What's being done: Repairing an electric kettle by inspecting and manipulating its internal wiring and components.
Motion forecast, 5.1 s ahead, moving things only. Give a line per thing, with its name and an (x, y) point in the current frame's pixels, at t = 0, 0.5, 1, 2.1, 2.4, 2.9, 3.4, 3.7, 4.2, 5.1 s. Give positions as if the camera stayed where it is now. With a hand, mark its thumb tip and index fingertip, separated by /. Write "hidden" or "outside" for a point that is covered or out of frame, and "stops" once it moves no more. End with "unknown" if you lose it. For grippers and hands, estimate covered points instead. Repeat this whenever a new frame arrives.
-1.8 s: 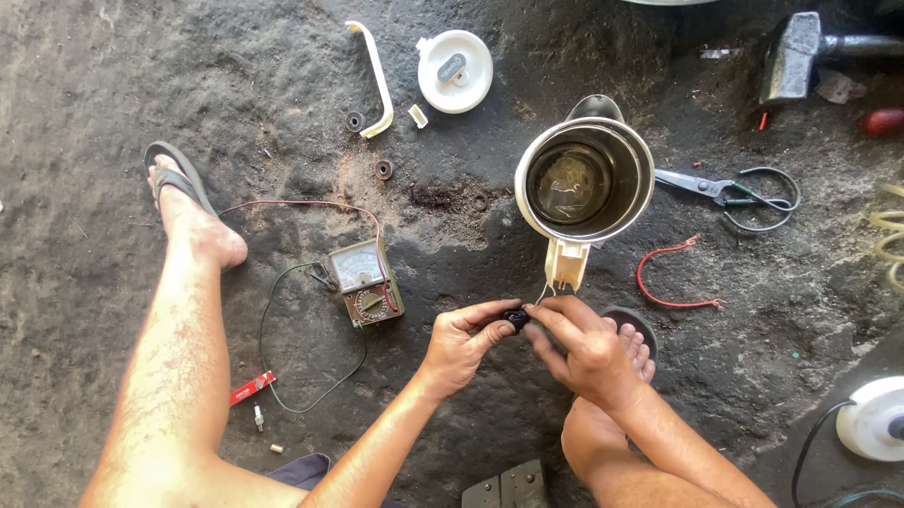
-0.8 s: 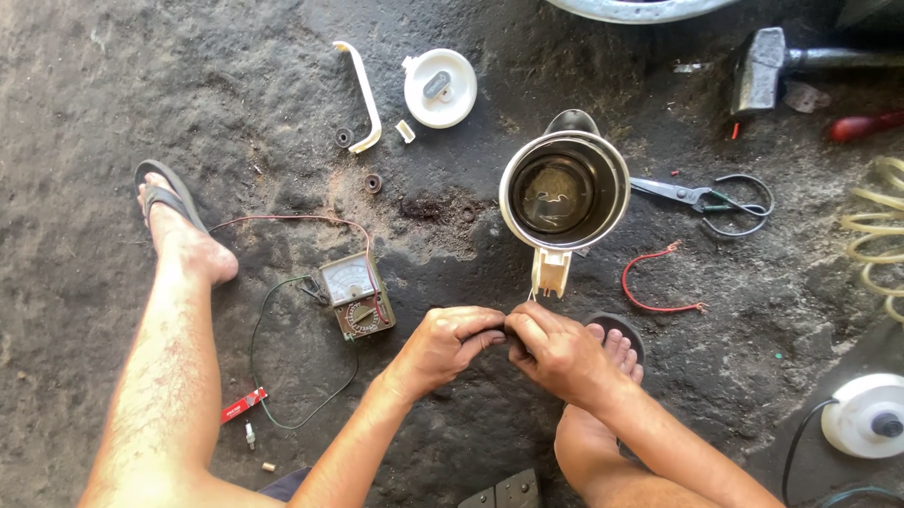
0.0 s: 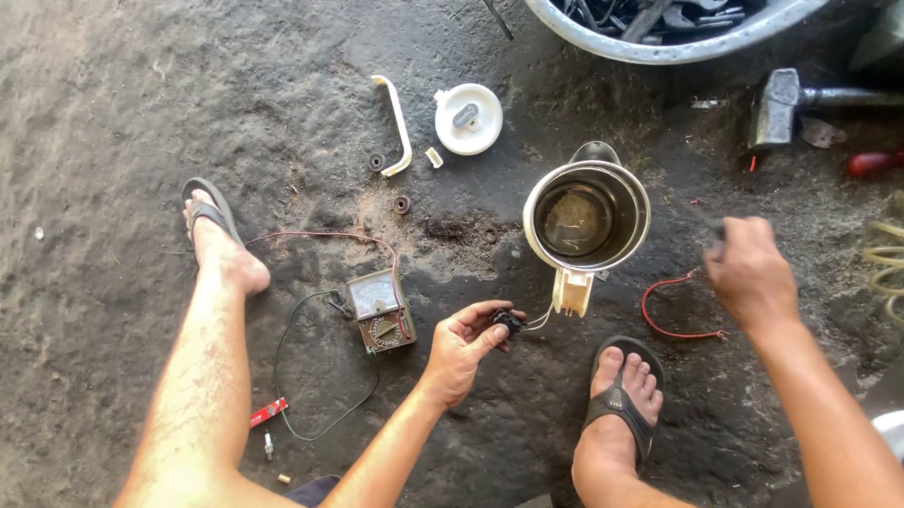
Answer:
metal scissors: (612, 350) (551, 422) (543, 418) (539, 408) (538, 405) (549, 380) (625, 375) (652, 383) (671, 301) (671, 301)
right hand: (719, 242)/(728, 228) (543, 386)/(532, 393) (529, 377)/(518, 387) (532, 351)/(523, 359) (529, 347)/(520, 356) (531, 345)/(540, 357) (560, 351)/(554, 346) (577, 338)/(575, 337) (533, 334)/(530, 320) (531, 326)/(531, 322)

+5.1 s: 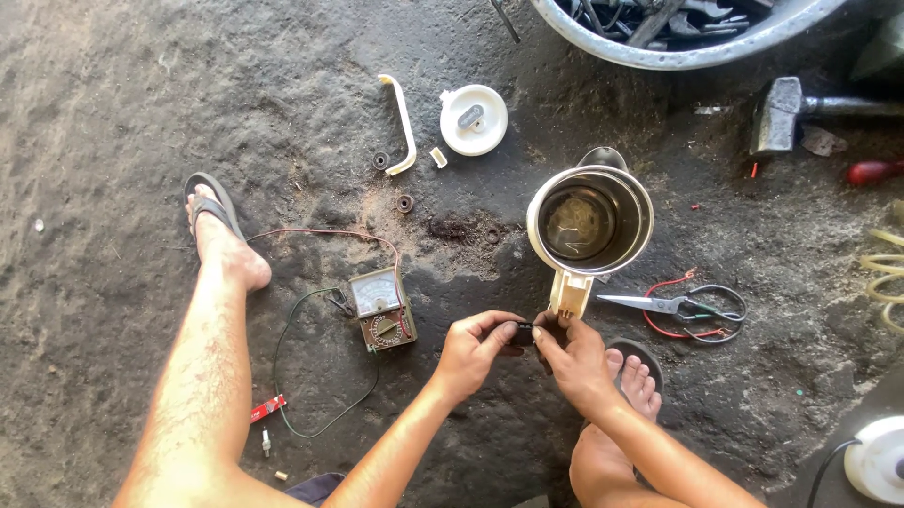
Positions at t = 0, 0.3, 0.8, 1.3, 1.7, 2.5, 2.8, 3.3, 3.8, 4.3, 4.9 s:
black wired kettle switch: (521, 334) (524, 340) (524, 339) (523, 342) (525, 342) (520, 343) (518, 340) (500, 328) (495, 327) (524, 346) (540, 354)
left hand: (512, 327)/(522, 322) (513, 328)/(520, 319) (514, 328)/(527, 316) (517, 331)/(527, 323) (517, 331)/(520, 323) (520, 352)/(522, 327) (523, 352)/(525, 320) (513, 337)/(510, 314) (484, 314)/(486, 308) (510, 340)/(513, 321) (536, 372)/(529, 351)
right hand: (536, 332)/(535, 328) (538, 336)/(538, 331) (537, 336)/(539, 331) (539, 338)/(539, 329) (539, 341)/(542, 331) (538, 339)/(543, 328) (537, 343)/(536, 335) (540, 341)/(544, 331) (545, 330)/(547, 327) (537, 367)/(540, 333) (553, 366)/(557, 336)

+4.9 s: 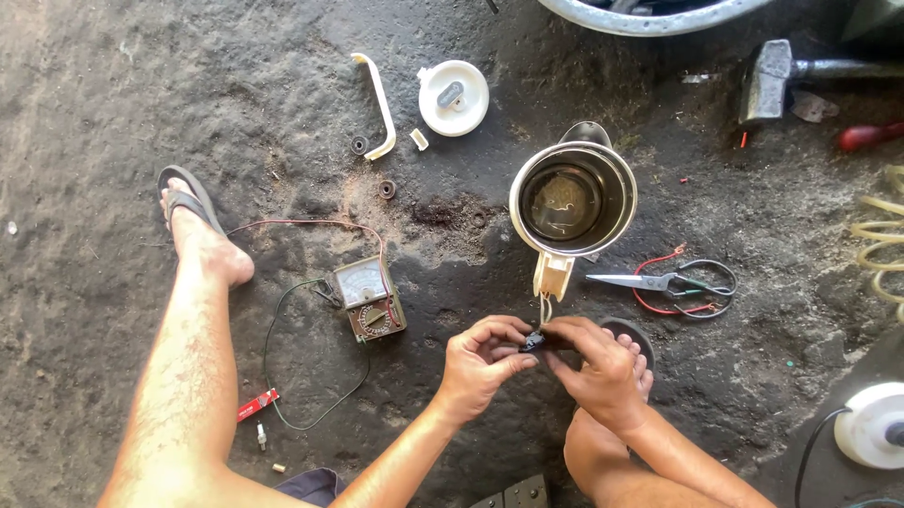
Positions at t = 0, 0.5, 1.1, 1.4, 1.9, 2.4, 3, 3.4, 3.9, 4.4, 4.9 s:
black wired kettle switch: (531, 341) (530, 346) (531, 349) (526, 348) (519, 335) stops
small black plastic switch cover: hidden hidden hidden (544, 348) (569, 345) (568, 357) (549, 366) (547, 366) (545, 366) (547, 370) (546, 374)
left hand: (528, 360)/(520, 339) (537, 362)/(539, 330) (537, 368)/(535, 335) (528, 361)/(530, 334) (520, 353)/(524, 320) (516, 346)/(521, 317) stops
right hand: (544, 353)/(548, 324) (547, 355)/(546, 331) (544, 369)/(545, 341) (548, 365)/(552, 353) (553, 348)/(577, 354) (561, 372)/(570, 336) (558, 384)/(544, 338) (562, 379)/(544, 339) (560, 382)/(543, 345) (559, 385)/(544, 350) (557, 389)/(542, 353)

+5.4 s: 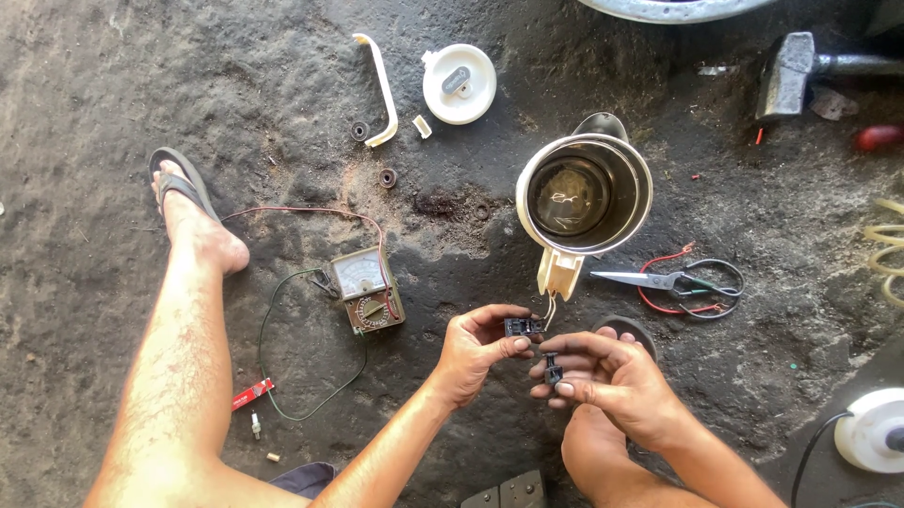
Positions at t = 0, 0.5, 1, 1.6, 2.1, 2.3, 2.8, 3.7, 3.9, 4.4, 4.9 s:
white electric kettle with steel rim: (582, 202) (582, 202) (582, 202) (607, 173) (628, 201) (629, 205) (630, 207) stops
black wired kettle switch: (523, 327) (523, 328) (521, 322) (519, 323) (562, 354) (569, 364) (581, 368) (577, 360) (576, 360) (573, 363) (558, 346)
left hand: (525, 341)/(527, 313) (526, 342)/(530, 314) (522, 334)/(524, 309) (535, 335)/(513, 306) (579, 362)/(550, 335) (583, 373)/(557, 346) (603, 374)/(571, 352) (585, 370)/(566, 346) (587, 372)/(565, 344) (583, 376)/(570, 342) (565, 366)/(559, 329)
right hand: (564, 381)/(546, 347) (566, 372)/(552, 338) (569, 305)/(589, 290) (592, 258)/(590, 240) (656, 260)/(639, 254) (658, 262)/(641, 255) (659, 263)/(644, 254) (659, 263)/(644, 261) (663, 264)/(646, 262) (676, 264)/(657, 257) (680, 270)/(660, 256)

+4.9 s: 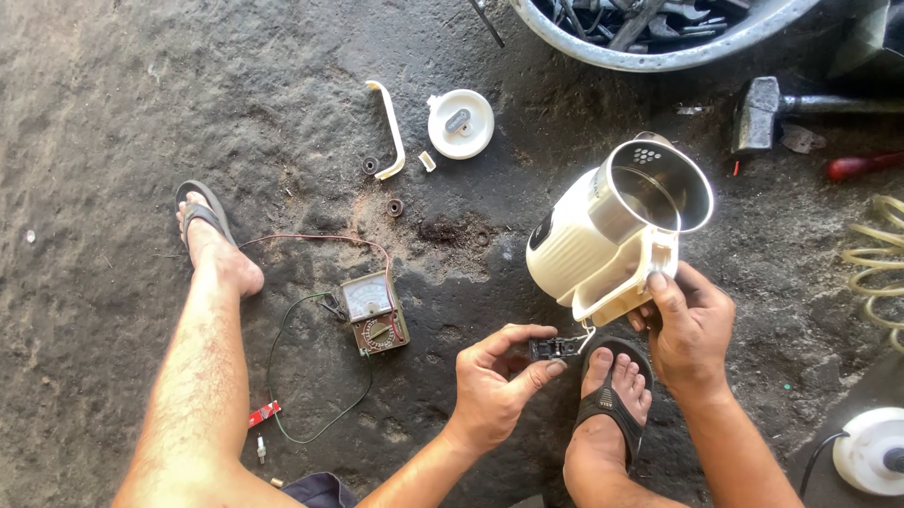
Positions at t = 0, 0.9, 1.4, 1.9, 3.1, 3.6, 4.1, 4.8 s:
white electric kettle with steel rim: (616, 229) outside outside outside outside outside outside outside
black wired kettle switch: (551, 349) (724, 412) (810, 443) hidden outside hidden hidden outside
left hand: (558, 367)/(552, 333) (648, 358)/(662, 314) (603, 417)/(613, 406) (611, 419)/(626, 411) (617, 423)/(635, 416) stops
right hand: (656, 276)/(640, 265) outside outside outside outside outside outside outside

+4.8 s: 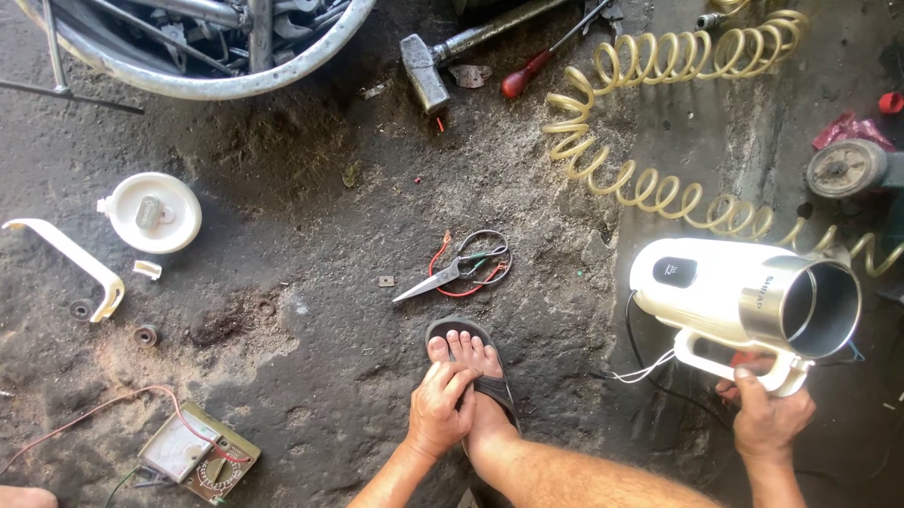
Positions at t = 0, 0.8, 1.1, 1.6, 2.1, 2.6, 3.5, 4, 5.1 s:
white electric kettle with steel rim: (742, 302) (764, 265) (648, 217) (440, 200) (400, 200) (348, 242) stops
black wired kettle switch: (603, 375) (608, 364) (499, 353) (426, 395) (443, 384) (423, 377) (438, 375) stops
left hand: (469, 390)/(476, 372) (470, 385)/(476, 372) (471, 393)/(459, 334) (428, 398)/(430, 375) (419, 389)/(437, 365) (395, 379)/(411, 373) (414, 382)/(426, 371) (424, 383)/(429, 381) (415, 378)/(421, 369)
right hand: (744, 367)/(739, 360) (787, 359)/(780, 348) (685, 293)/(676, 281) (537, 253)/(532, 248) (526, 250)/(508, 258) (474, 362)/(477, 357) (458, 363)/(448, 345) (460, 364)/(447, 347) (466, 375)/(458, 353)

